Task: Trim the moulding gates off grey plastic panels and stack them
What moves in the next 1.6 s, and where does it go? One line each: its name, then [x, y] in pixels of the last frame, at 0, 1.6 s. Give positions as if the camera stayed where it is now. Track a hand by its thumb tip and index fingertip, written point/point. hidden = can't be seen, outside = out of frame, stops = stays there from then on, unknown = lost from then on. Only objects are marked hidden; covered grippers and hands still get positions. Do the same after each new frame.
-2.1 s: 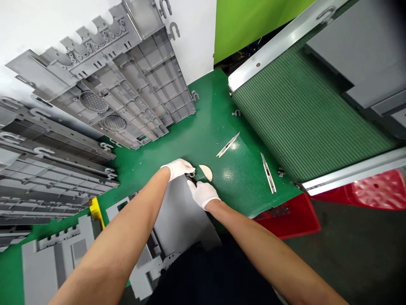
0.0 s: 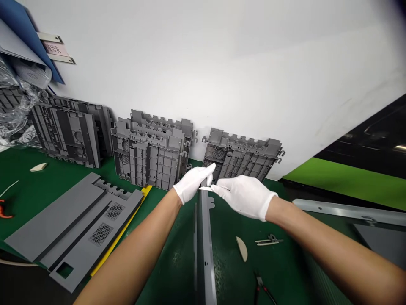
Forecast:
grey plastic panel: [204, 254] [210, 265]
left hand: [214, 166]/[209, 187] [225, 170]/[211, 183]
right hand: [214, 188]/[224, 198] [221, 196]/[234, 201]

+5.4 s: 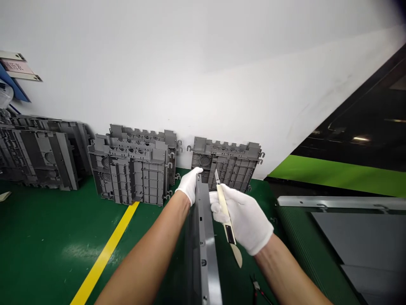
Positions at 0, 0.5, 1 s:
grey plastic panel: [203, 254] [194, 239] [195, 245]
cream utility knife: [225, 212] [214, 194] [202, 189]
left hand: [203, 168]/[200, 177] [198, 175]/[197, 185] [199, 174]/[195, 183]
right hand: [220, 185]/[218, 199] [216, 193]/[223, 209] [202, 188]/[214, 197]

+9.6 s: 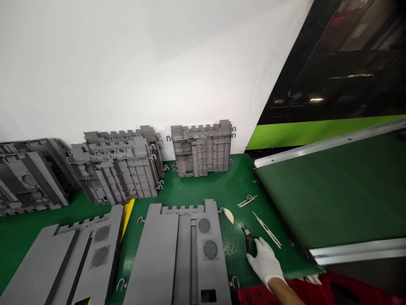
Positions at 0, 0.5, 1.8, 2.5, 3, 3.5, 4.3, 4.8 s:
grey plastic panel: [179, 258] [179, 258] [182, 244] [187, 246] [189, 246] [191, 246] [195, 245] [199, 246]
red and black side cutters: [249, 237] [261, 250] [241, 300] [239, 298] [239, 294] [237, 291] [242, 287] [240, 290]
right hand: [252, 253]/[256, 240] [266, 265]/[260, 259] outside outside outside [242, 304]/[240, 304] [244, 294]/[243, 299] outside/[242, 302]

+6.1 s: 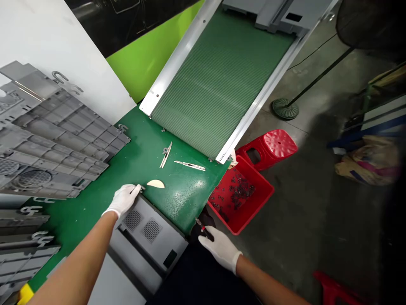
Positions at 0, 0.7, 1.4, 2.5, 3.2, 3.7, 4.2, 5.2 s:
grey plastic panel: [130, 258] [118, 266] [116, 267] [111, 268] [103, 253] [121, 256] [135, 259] [132, 253]
red and black side cutters: [204, 230] [147, 206] [146, 202] [148, 198] [209, 214] [199, 199] [197, 205] [186, 210]
left hand: [140, 184]/[138, 188] [140, 189]/[142, 194] [140, 189]/[143, 194] [134, 185]/[138, 190] [145, 260]/[144, 245] unknown
right hand: [201, 235]/[201, 235] [142, 208]/[154, 213] [142, 202]/[153, 209] [146, 199]/[158, 205] [209, 211]/[209, 226] [200, 199]/[201, 213] [196, 205]/[203, 214] [187, 215]/[190, 214]

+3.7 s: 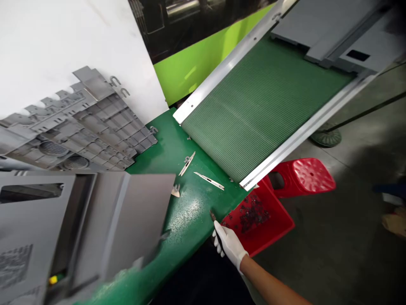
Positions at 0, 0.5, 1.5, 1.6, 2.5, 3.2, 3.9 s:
grey plastic panel: [129, 253] [138, 258] [142, 258] [142, 257] [140, 257] [143, 256] [139, 260]
red and black side cutters: [215, 220] [211, 227] [199, 226] [198, 226] [202, 220] [196, 223] [164, 206]
right hand: [216, 221]/[214, 236] [211, 226]/[216, 238] [199, 233]/[201, 232] [198, 229]/[205, 232] [200, 222]/[209, 227] [196, 223]/[202, 233] [163, 206]/[172, 214]

